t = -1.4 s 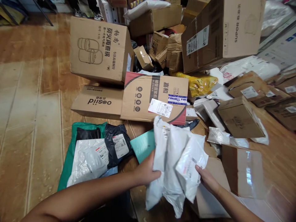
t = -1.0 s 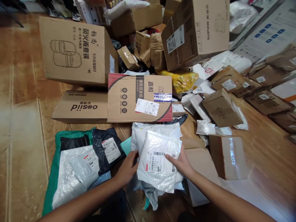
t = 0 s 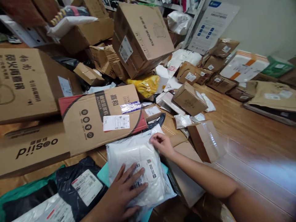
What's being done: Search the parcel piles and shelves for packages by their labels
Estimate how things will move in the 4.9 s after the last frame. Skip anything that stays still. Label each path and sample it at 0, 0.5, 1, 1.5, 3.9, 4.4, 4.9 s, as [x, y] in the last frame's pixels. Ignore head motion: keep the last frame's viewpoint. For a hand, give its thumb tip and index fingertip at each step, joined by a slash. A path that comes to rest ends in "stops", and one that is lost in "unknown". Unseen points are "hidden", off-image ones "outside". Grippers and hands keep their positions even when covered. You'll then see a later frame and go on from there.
white padded mailer with label: [139, 173] [139, 166] [139, 166] hidden hidden hidden hidden
black plastic mailer with label: [157, 121] [165, 124] [176, 129] [148, 182] [136, 173] stops
small white labelled packets: hidden hidden hidden [154, 140] [158, 136] [158, 145] [159, 175]
left hand: [136, 212]/[148, 190] [140, 185]/[152, 179] [141, 192]/[149, 177] [137, 178]/[137, 172] [145, 180]/[158, 166] [148, 183]/[154, 166] unknown

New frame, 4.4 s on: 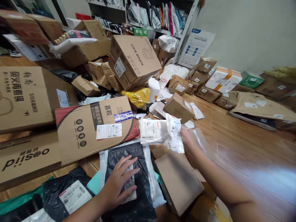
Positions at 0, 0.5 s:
small white labelled packets: [147, 152] [140, 174]

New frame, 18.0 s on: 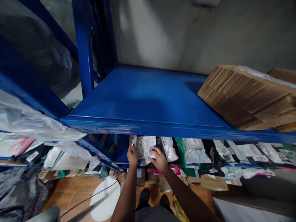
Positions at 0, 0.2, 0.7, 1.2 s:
small white labelled packets: [145, 147] [145, 147] [144, 148] [152, 145]
left hand: [135, 145]/[136, 141] [144, 155]/[145, 150] [142, 158]/[141, 151] [155, 156]/[149, 146]
right hand: [150, 156]/[149, 152] [152, 155]/[151, 152] [149, 163]/[149, 153] [161, 156]/[162, 147]

